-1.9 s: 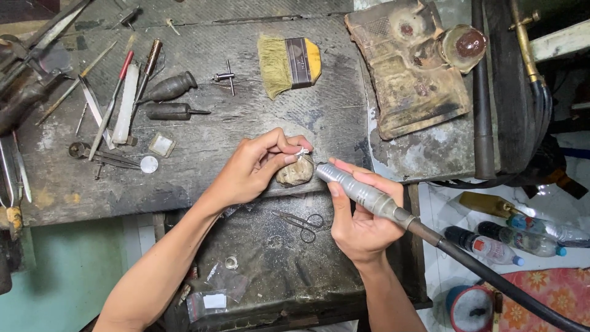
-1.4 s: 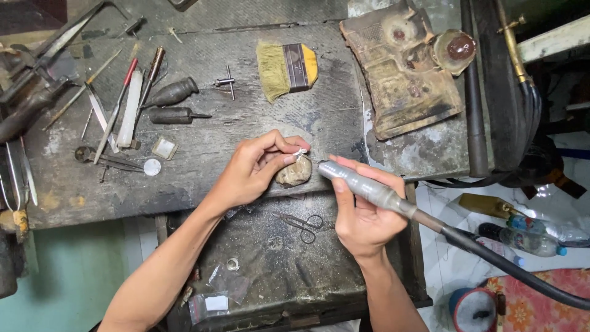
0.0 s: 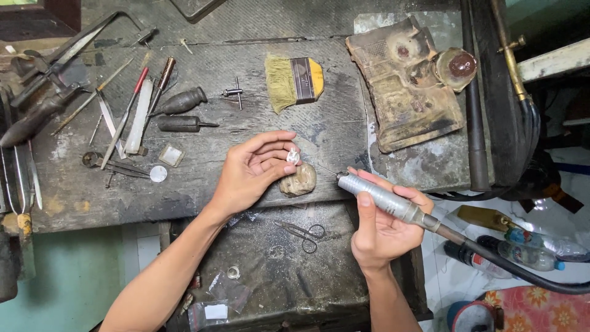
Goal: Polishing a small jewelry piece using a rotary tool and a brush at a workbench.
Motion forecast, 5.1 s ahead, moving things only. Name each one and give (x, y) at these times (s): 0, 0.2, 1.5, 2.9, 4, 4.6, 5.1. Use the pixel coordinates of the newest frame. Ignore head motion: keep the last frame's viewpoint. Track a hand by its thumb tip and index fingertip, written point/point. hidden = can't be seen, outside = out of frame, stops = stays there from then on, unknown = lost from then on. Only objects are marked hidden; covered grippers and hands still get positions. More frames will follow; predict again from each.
small silver ring: (293, 157) (294, 158) (304, 163) (306, 162) (307, 162) (307, 161) (299, 161)
silver rotary tool handpiece: (383, 198) (383, 197) (366, 202) (363, 206) (359, 209) (361, 210) (378, 211)
left hand: (295, 169)/(292, 134) (296, 171)/(291, 131) (298, 170)/(303, 161) (298, 169)/(301, 169) (299, 169)/(302, 171) (300, 170)/(303, 171) (296, 168)/(303, 149)
right hand: (364, 190)/(394, 190) (364, 189)/(395, 190) (350, 198)/(384, 198) (349, 199)/(389, 202) (332, 194)/(352, 184) (328, 194)/(347, 184) (349, 197)/(361, 185)

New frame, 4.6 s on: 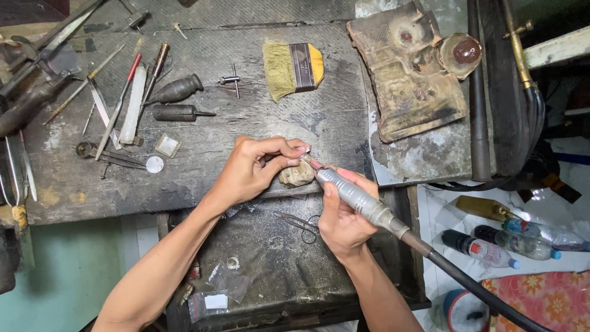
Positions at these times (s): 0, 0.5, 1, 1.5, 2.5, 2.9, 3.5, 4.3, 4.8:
silver rotary tool handpiece: (360, 199) (377, 200) (376, 191) (374, 189) (368, 189) stops
left hand: (298, 159)/(300, 161) (294, 157)/(301, 137) (294, 159)/(298, 139) (295, 159)/(298, 138) (298, 159)/(301, 156) (297, 158)/(295, 160) stops
right hand: (327, 183)/(345, 174) (348, 187)/(360, 174) (355, 181)/(384, 178) (352, 181)/(382, 178) (349, 182)/(375, 183) (352, 185)/(376, 184) (349, 181)/(372, 180) (337, 186)/(357, 175) (336, 183)/(355, 174)

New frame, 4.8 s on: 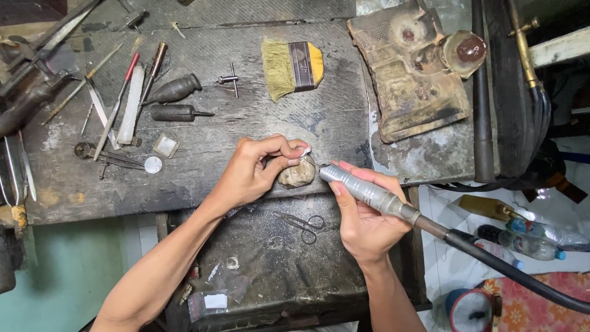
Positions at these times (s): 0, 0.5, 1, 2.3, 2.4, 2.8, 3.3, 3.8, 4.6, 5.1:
small silver ring: (305, 152) (302, 152) (299, 154) (272, 148) (272, 148) (272, 148) (272, 148) (272, 148) (272, 148) (303, 153)
silver rotary tool handpiece: (366, 191) (387, 196) (374, 194) (387, 194) (386, 193) (383, 194) (357, 208) (345, 211) (375, 193) (376, 195)
white wax stick: (131, 104) (131, 104) (131, 104) (131, 104) (131, 104) (131, 104) (209, 135) (272, 168) (125, 103) (125, 103)
left hand: (295, 158)/(293, 164) (295, 160)/(296, 150) (295, 161)/(301, 147) (271, 225)/(291, 215) (276, 238)/(289, 224) (169, 136)/(160, 121) (206, 177)/(201, 161) (265, 204)/(268, 186) (245, 162)/(247, 144) (300, 161)/(304, 151)
right hand: (335, 184)/(354, 175) (362, 188)/(386, 182) (348, 188)/(370, 180) (362, 187)/(386, 180) (362, 187)/(386, 180) (361, 189)/(385, 183) (329, 208)/(350, 199) (321, 212)/(342, 199) (358, 192)/(387, 185) (362, 192)/(393, 189)

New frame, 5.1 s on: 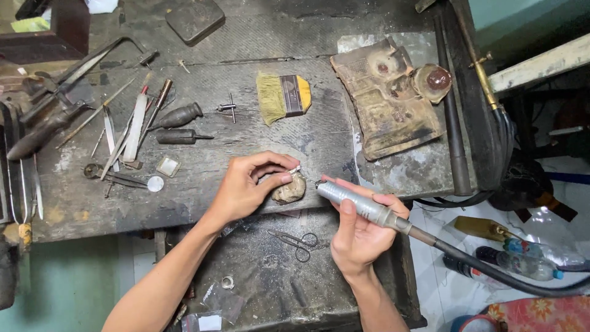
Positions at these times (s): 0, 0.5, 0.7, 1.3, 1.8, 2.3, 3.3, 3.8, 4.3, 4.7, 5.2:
small silver ring: (294, 170) (295, 170) (295, 170) (295, 170) (295, 169) (296, 169) (280, 159) (281, 161) (284, 166) (286, 167) (293, 170)
left hand: (291, 177)/(295, 168) (286, 178)/(290, 176) (286, 178)/(288, 178) (284, 173)/(280, 180) (289, 175)/(284, 181) (289, 176)/(285, 180) (276, 163)/(283, 152) (276, 164)/(287, 153) (287, 178)/(284, 151) (286, 177)/(285, 149) (285, 178)/(288, 177)
right hand: (346, 201)/(373, 198) (336, 198)/(360, 198) (336, 198)/(359, 196) (325, 194)/(342, 185) (320, 192)/(337, 185) (320, 192)/(337, 183) (334, 197)/(355, 190) (335, 197)/(357, 190) (341, 198)/(368, 190) (345, 197)/(372, 193) (354, 202)/(384, 202)

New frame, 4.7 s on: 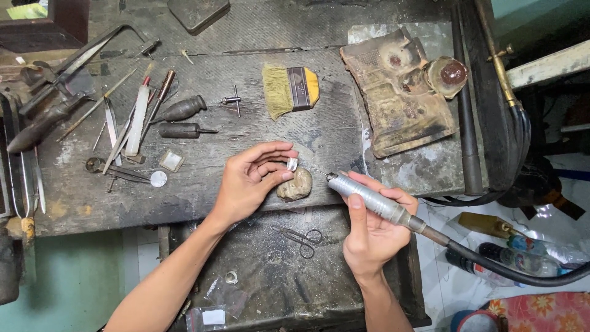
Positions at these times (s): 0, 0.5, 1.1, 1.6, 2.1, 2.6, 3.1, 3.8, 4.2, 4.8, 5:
small silver ring: (292, 164) (300, 168) (302, 165) (303, 165) (302, 166) (302, 166) (302, 166) (304, 167) (295, 165) stops
silver rotary tool handpiece: (372, 198) (370, 208) (358, 209) (358, 210) (355, 207) (353, 206) (353, 208) (354, 209) (370, 212) (371, 202) (371, 201)
left hand: (292, 175)/(291, 146) (292, 175)/(294, 174) (294, 173)/(297, 170) (296, 171)/(297, 171) (297, 173)/(298, 173) (297, 175)/(298, 175) (296, 175)/(298, 175) (299, 175)/(299, 174) (294, 174)/(297, 156) stops
right hand: (354, 197)/(382, 194) (364, 204)/(395, 204) (349, 205)/(384, 206) (349, 207)/(383, 209) (337, 195)/(369, 197) (329, 194)/(344, 183) (328, 196)/(345, 185) (325, 197)/(340, 186) (343, 201)/(356, 187) (349, 193)/(386, 190) (349, 192)/(388, 188)

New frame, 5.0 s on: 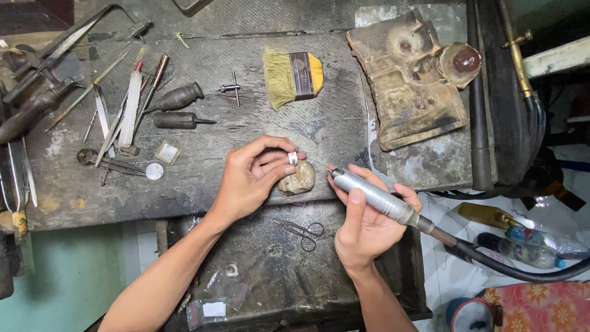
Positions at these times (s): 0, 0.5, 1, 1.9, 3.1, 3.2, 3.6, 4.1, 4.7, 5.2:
small silver ring: (293, 158) (293, 158) (298, 158) (306, 160) (306, 161) (306, 161) (306, 160) (302, 157) (296, 156) (305, 160)
silver rotary tool handpiece: (377, 197) (377, 196) (375, 197) (368, 198) (364, 204) (363, 204) (362, 205) (385, 205) (384, 197) (369, 199)
left hand: (294, 169)/(295, 149) (295, 169)/(295, 150) (295, 168)/(299, 150) (298, 166)/(298, 170) (300, 169)/(298, 170) (300, 169)/(299, 170) (302, 169)/(299, 170) (298, 168)/(298, 157) (296, 168)/(295, 148) (298, 168)/(303, 159)
right hand: (355, 188)/(396, 184) (361, 191)/(399, 187) (364, 193)/(395, 193) (345, 192)/(371, 186) (331, 191)/(352, 184) (330, 191)/(352, 184) (327, 191)/(349, 182) (354, 191)/(379, 185) (360, 187)/(408, 186) (349, 191)/(383, 193)

